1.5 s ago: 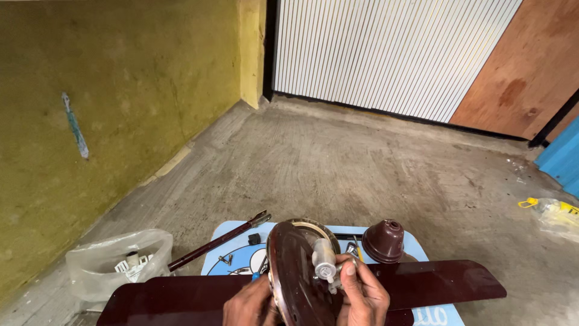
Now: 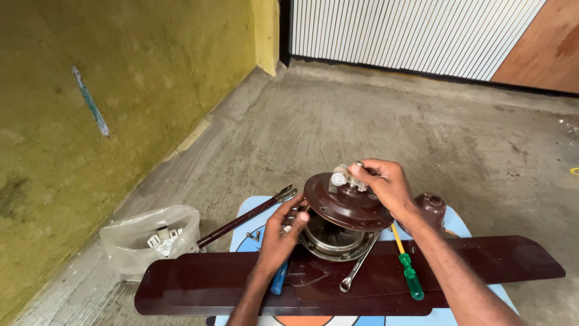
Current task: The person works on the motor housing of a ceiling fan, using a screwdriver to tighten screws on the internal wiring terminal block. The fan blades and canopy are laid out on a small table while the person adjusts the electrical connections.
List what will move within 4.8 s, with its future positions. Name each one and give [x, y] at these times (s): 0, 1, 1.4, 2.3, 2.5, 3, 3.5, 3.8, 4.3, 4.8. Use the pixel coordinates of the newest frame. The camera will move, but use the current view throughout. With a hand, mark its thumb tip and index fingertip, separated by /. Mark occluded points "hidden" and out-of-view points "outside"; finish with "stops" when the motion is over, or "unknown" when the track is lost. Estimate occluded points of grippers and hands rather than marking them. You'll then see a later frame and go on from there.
maroon fan motor cover with shaft and capacitor: [347, 201] [340, 210] [340, 212] [336, 216] [335, 217] [333, 216] [331, 217] [334, 219] [332, 213] [328, 222]
left hand: [306, 214]/[302, 194] [309, 222]/[297, 199] [308, 224]/[296, 202] [301, 225]/[296, 210] [300, 224]/[293, 211] [301, 217]/[294, 200] [297, 208]/[294, 200] [305, 189]/[298, 209] [304, 183]/[292, 199] [313, 181]/[303, 186]
right hand: [354, 169]/[350, 172] [342, 182]/[342, 185] [341, 185]/[342, 186] [338, 196]/[337, 191] [338, 199]/[337, 194] [342, 210]/[349, 180] [338, 223]/[354, 195] [358, 192]/[355, 191] [358, 187]/[353, 183] [355, 218]/[365, 201]

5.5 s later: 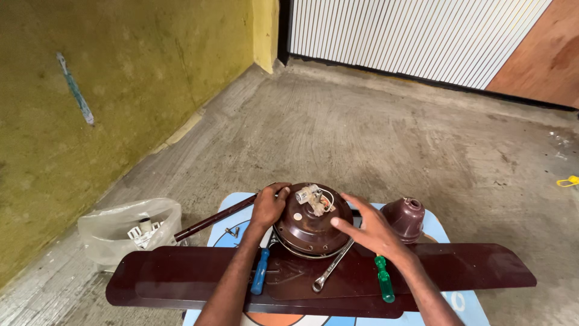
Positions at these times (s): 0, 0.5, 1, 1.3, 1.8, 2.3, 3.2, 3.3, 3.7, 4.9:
maroon fan motor cover with shaft and capacitor: [312, 217] [310, 218] [314, 216] [318, 215] [319, 214] [317, 213] [313, 213] [315, 212] [315, 213] [327, 203]
left hand: [286, 189]/[288, 184] [292, 183]/[287, 187] [286, 198]/[267, 204] [284, 201]/[289, 185] [286, 205]/[294, 190] [298, 199]/[292, 186] [303, 228]/[288, 186] [302, 243]/[290, 184] [306, 244]/[288, 182] [300, 217]/[287, 185]
right hand: [333, 224]/[343, 196] [316, 226]/[341, 204] [360, 238]/[359, 235] [331, 288]/[326, 268] [334, 207]/[344, 184] [313, 218]/[331, 195] [324, 187]/[320, 185] [326, 188]/[322, 185] [326, 190]/[321, 186] [336, 172]/[330, 174]

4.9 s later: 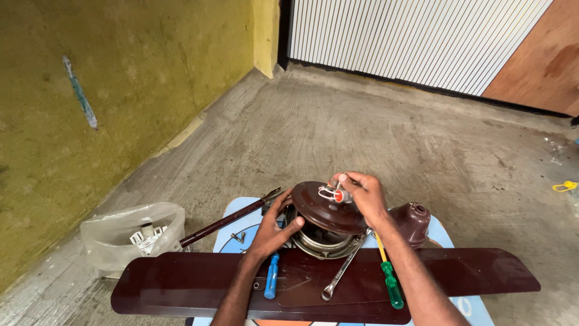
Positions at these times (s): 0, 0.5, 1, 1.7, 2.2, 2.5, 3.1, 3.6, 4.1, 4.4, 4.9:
maroon fan motor cover with shaft and capacitor: [331, 207] [331, 204] [325, 209] [323, 215] stops
left hand: [305, 221]/[291, 189] [296, 209]/[294, 192] [290, 207]/[288, 197] [294, 221]/[288, 203] [289, 208]/[286, 195] [292, 206]/[287, 198] [295, 204]/[289, 199] stops
right hand: [340, 177]/[334, 179] [340, 173]/[334, 177] [331, 180]/[327, 181] [331, 193]/[325, 189] [329, 198]/[323, 193] [328, 198]/[326, 193] [330, 196]/[330, 194] [325, 198]/[334, 200] [342, 193]/[345, 184] [333, 232]/[342, 219] [355, 196]/[352, 189]

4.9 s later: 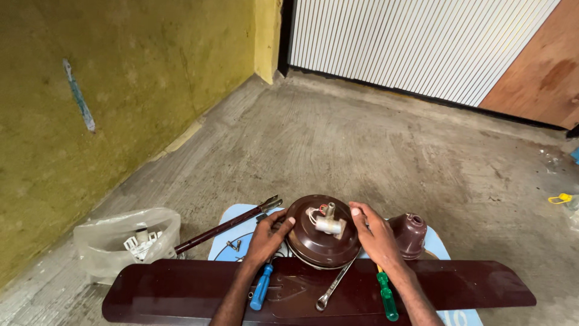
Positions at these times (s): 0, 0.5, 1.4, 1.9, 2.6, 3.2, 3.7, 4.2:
left hand: [293, 220]/[290, 212] [297, 222]/[288, 211] [294, 212]/[280, 230] [295, 212]/[288, 217] [294, 211]/[286, 212] [293, 210]/[291, 216] [293, 208]/[284, 221] [307, 231]/[290, 204]
right hand: [354, 210]/[352, 203] [338, 200]/[332, 195] [347, 219]/[356, 204] [340, 202]/[333, 208] [346, 222]/[350, 208] [350, 212]/[347, 218] [344, 218]/[336, 208] [342, 213]/[341, 201]

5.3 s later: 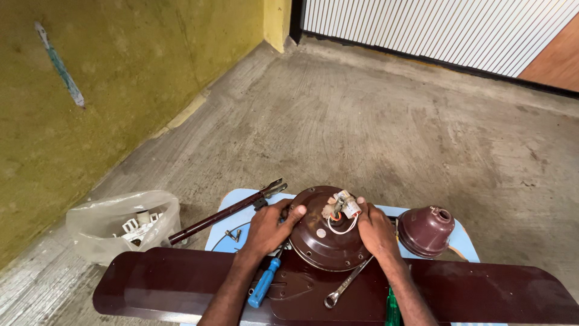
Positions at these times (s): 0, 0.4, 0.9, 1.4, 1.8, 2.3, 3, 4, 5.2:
left hand: [304, 207]/[292, 202] [295, 202]/[294, 200] [293, 201]/[289, 206] [292, 198]/[285, 208] [294, 207]/[278, 226] [296, 203]/[289, 227] [295, 200]/[290, 214] [299, 203]/[287, 225] [294, 201]/[291, 213]
right hand: [363, 202]/[361, 207] [365, 204]/[362, 205] [363, 206]/[364, 211] [365, 203]/[364, 201] [366, 202]/[373, 199] [371, 199]/[368, 210] [369, 205]/[368, 212] [370, 205]/[367, 211] [370, 212]/[368, 205]

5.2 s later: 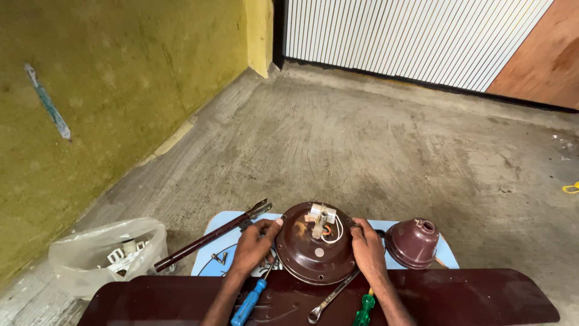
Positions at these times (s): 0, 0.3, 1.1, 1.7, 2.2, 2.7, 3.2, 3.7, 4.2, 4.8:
left hand: [279, 222]/[278, 234] [282, 222]/[281, 242] [284, 223]/[274, 251] [283, 222]/[281, 248] [285, 224]/[277, 238] [282, 226]/[275, 258] [286, 231]/[280, 236] [285, 228]/[273, 259] [285, 232]/[280, 224] [287, 233]/[281, 220]

